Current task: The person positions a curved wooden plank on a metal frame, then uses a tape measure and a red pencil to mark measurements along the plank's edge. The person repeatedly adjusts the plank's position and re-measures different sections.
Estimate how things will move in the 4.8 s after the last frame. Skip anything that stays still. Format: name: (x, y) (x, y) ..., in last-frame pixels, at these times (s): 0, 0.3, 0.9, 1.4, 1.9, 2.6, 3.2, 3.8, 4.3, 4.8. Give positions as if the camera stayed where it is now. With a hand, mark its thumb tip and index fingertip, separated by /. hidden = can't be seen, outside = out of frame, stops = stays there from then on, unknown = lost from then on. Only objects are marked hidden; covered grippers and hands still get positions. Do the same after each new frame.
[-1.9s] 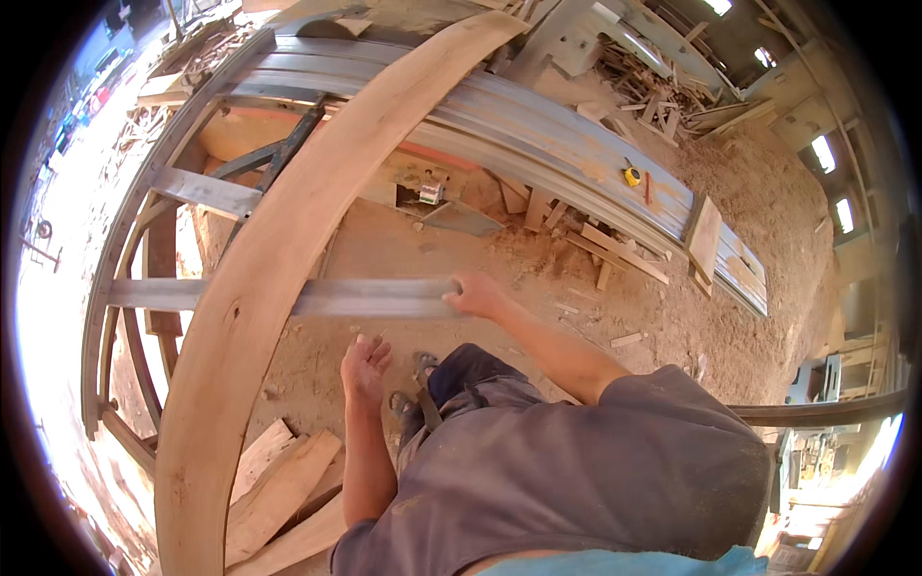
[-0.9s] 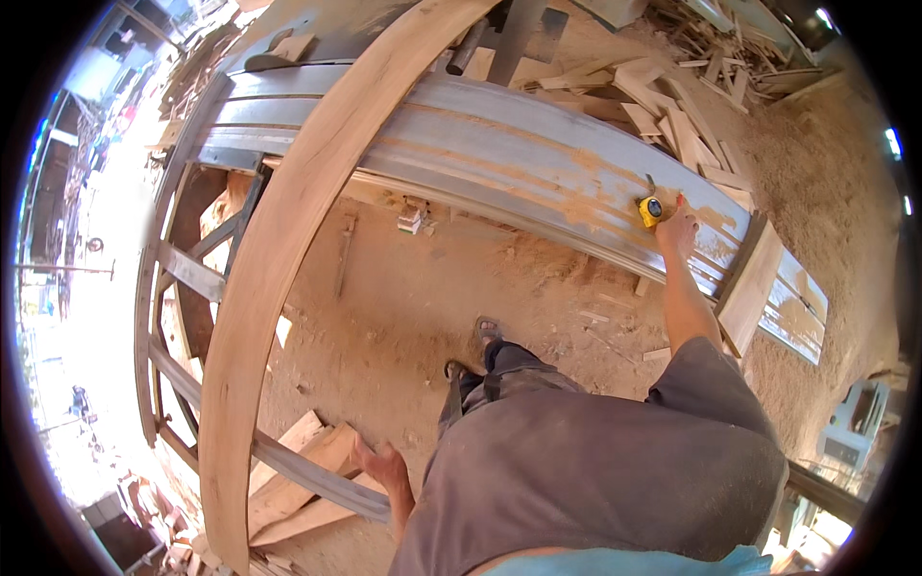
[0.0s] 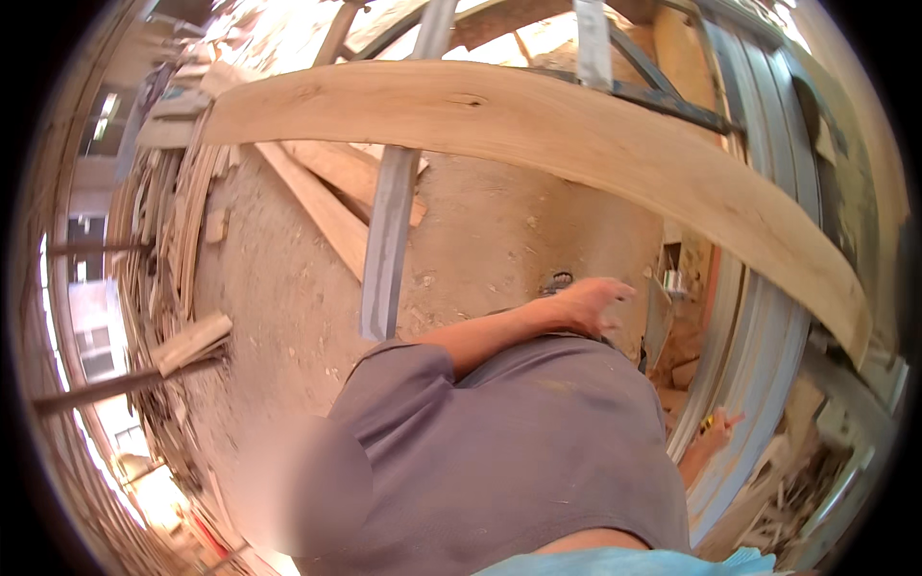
yellow tape measure: (709, 423) (659, 236) (709, 252) (743, 245) (787, 240) (802, 197) (765, 180) (766, 186) stops
red pencil: (735, 419) (741, 368) (733, 232) (839, 272) (832, 284) (848, 300) (861, 297) stops
left hand: (613, 326)/(630, 295) (659, 271)/(671, 230) (697, 270)/(688, 256) (668, 235)/(641, 232) (743, 224)/(720, 215) (761, 187)/(740, 175) (749, 179)/(730, 167) (749, 182)/(735, 174) stops
right hand: (716, 410)/(720, 411) (669, 239)/(654, 235) (701, 260)/(701, 267) (808, 275)/(806, 273) (812, 266)/(806, 270) (842, 282)/(840, 285) (854, 290)/(844, 285) (832, 280)/(829, 280) (835, 294)/(833, 299) (836, 303)/(842, 300)

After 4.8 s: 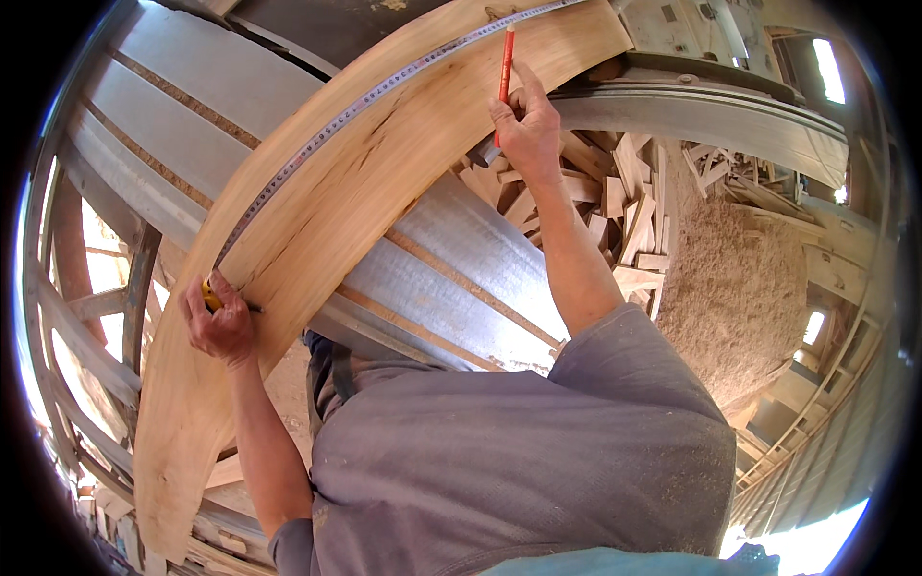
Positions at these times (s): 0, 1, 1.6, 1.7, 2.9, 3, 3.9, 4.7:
yellow tape measure: (210, 295) (208, 300) (208, 301) (208, 301) (206, 296) (206, 295) (208, 287) (240, 301)
red pencil: (504, 84) (517, 91) (511, 88) (511, 88) (499, 70) (499, 65) (524, 101) (519, 104)
left hand: (213, 273)/(201, 275) (211, 277)/(198, 281) (210, 278)/(196, 281) (210, 278)/(196, 281) (209, 273)/(196, 278) (209, 273)/(195, 278) (211, 269)/(197, 272) (251, 289)/(248, 296)
right hand: (494, 100)/(504, 78) (497, 80)/(494, 89) (485, 67)/(477, 64) (484, 67)/(476, 64) (473, 60)/(469, 64) (470, 54)/(465, 57) (501, 97)/(499, 101) (498, 98)/(494, 98)

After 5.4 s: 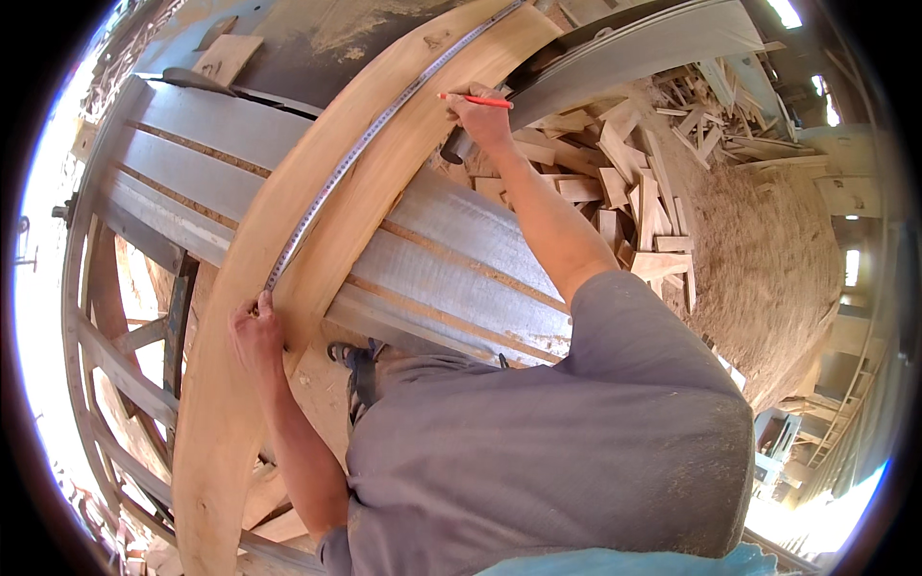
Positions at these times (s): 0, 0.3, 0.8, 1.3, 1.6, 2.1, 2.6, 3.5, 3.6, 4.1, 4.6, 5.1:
yellow tape measure: (258, 310) (254, 310) (254, 315) (261, 321) (238, 427) (226, 445) (279, 264) (232, 378) (229, 396) (234, 393) stops
red pencil: (477, 99) (462, 93) (458, 89) (512, 129) (491, 157) (373, 186) (413, 189) (402, 230) (372, 249) (328, 320) (322, 319) (313, 320)
left hand: (264, 295)/(257, 304) (263, 295)/(257, 307) (263, 297)/(256, 310) (270, 310)/(273, 320) (248, 409)/(253, 426) (233, 429)/(239, 444) (291, 248)/(285, 260) (237, 359)/(235, 368) (233, 378)/(231, 387) (235, 381)/(233, 389) (239, 381)/(242, 391) (238, 380)/(240, 395)
right hand: (448, 96)/(445, 96) (438, 85)/(434, 94) (432, 81)/(427, 88) (489, 117)/(482, 117) (471, 143)/(470, 136) (365, 195)/(357, 169) (400, 192)/(397, 167) (374, 232)/(366, 216) (348, 255)/(338, 240) (310, 329)/(299, 321) (299, 324)/(290, 315) (290, 324)/(286, 320)

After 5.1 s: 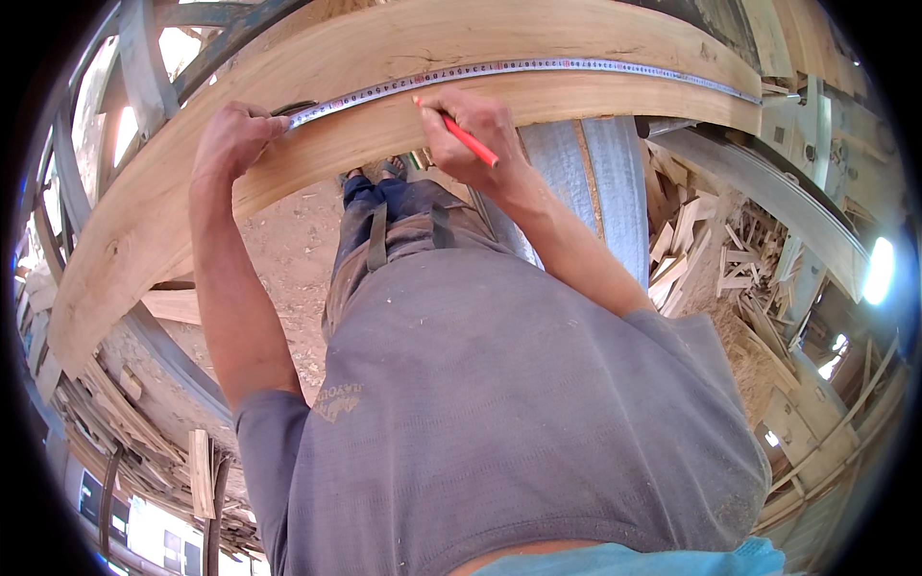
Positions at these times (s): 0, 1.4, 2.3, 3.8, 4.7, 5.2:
yellow tape measure: (268, 125) (289, 151) (283, 150) (277, 140) (265, 157) (291, 145)
red pencil: (458, 132) (574, 111) (605, 124) (686, 167) (585, 117) (575, 120)
left hand: (284, 122)/(267, 141) (308, 146)/(295, 152) (303, 143)/(287, 149) (295, 133)/(271, 150) (284, 151)/(266, 162) (313, 134)/(293, 145)
right hand: (431, 114)/(427, 107) (565, 78)/(551, 84) (599, 92)/(579, 90) (698, 141)/(679, 134) (583, 99)/(583, 71) (574, 101)/(574, 73)

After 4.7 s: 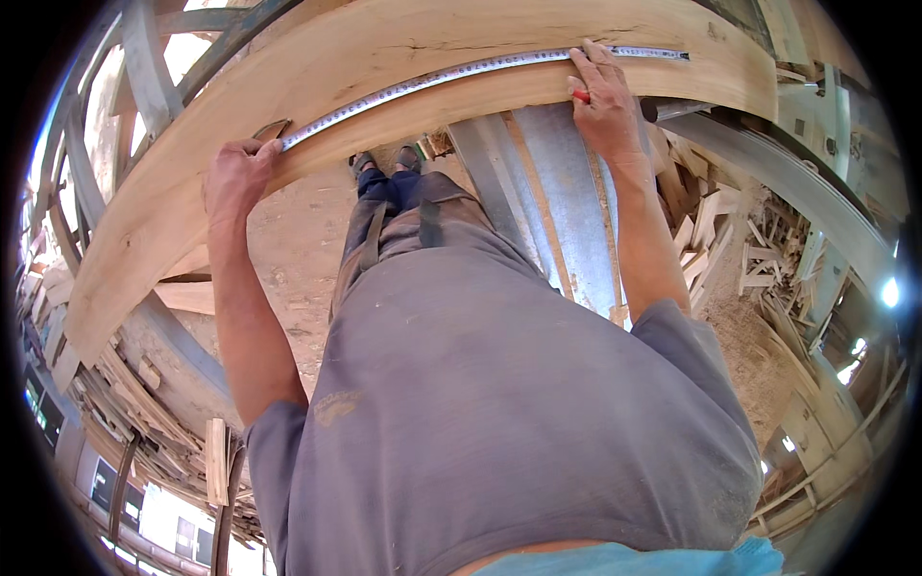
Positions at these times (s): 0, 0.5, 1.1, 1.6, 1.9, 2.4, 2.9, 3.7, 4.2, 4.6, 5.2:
yellow tape measure: (262, 150) (285, 137) (291, 133) (293, 128) (279, 135) (267, 133) (263, 134) (486, 145) (580, 237) (595, 246) hidden
red pencil: (581, 96) (569, 99) (572, 98) (572, 94) (648, 99) (713, 99) (706, 84) (523, 153) (592, 230) (590, 224) (602, 206)
left hand: (279, 144)/(264, 155) (304, 126)/(288, 137) (309, 122)/(291, 135) (309, 117)/(291, 131) (296, 121)/(278, 134) (286, 122)/(265, 135) (282, 122)/(265, 138) (505, 120)/(489, 125) (248, 189)/(265, 187) (186, 224)/(196, 207) (193, 221)/(193, 212)
right hand: (578, 78)/(575, 49) (566, 80)/(565, 51) (570, 80)/(567, 53) (572, 77)/(567, 53) (647, 72)/(639, 59) (709, 84)/(704, 84) (698, 70)/(696, 74) (538, 121)/(509, 119) (586, 220)/(592, 220) (588, 217)/(608, 218) (523, 123)/(532, 130)

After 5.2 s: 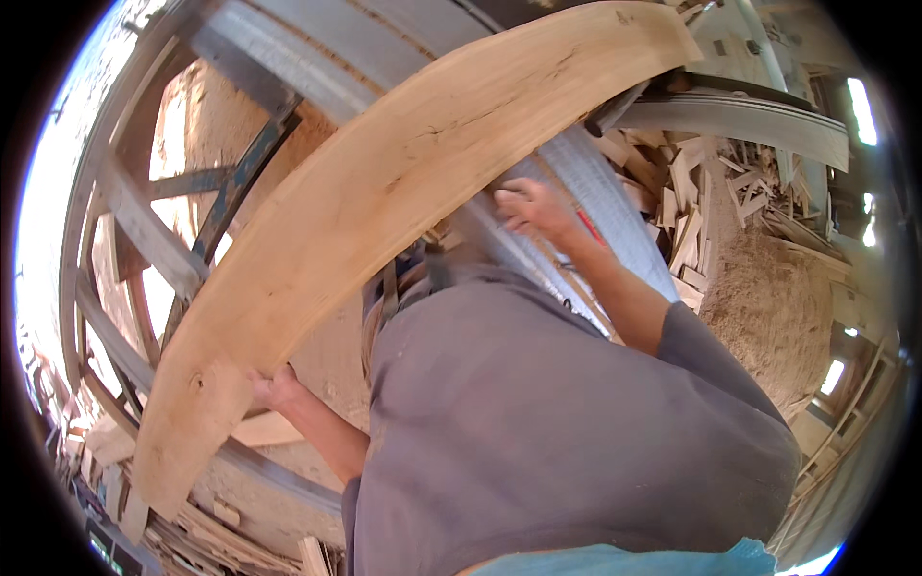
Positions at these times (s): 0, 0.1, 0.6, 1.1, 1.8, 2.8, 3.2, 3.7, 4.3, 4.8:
long wooden plank: (317, 230) (330, 216) (352, 167) (358, 157) (321, 118) (308, 111) (305, 103) (262, 118) (289, 151) (325, 189)
metal sliding saw table: (497, 209) (497, 209) (497, 209) (483, 196) (462, 174) (461, 143) (460, 124) (426, 106) (452, 131) (452, 131)
left hand: (251, 366)/(247, 359) (264, 345)/(262, 334) (279, 314)/(296, 307) (256, 330)/(258, 317) (225, 315)/(226, 306) (225, 292)/(220, 284) (222, 281)/(221, 273) (210, 252)/(209, 244) (235, 286)/(233, 285) (257, 337)/(260, 328)
right hand: (502, 197)/(509, 195) (489, 170)/(496, 176) (467, 131)/(471, 112) (437, 119)/(443, 91) (376, 85)/(379, 56) (368, 76)/(371, 47) (359, 71)/(362, 44) (342, 52)/(344, 29) (535, 72)/(533, 68) outside

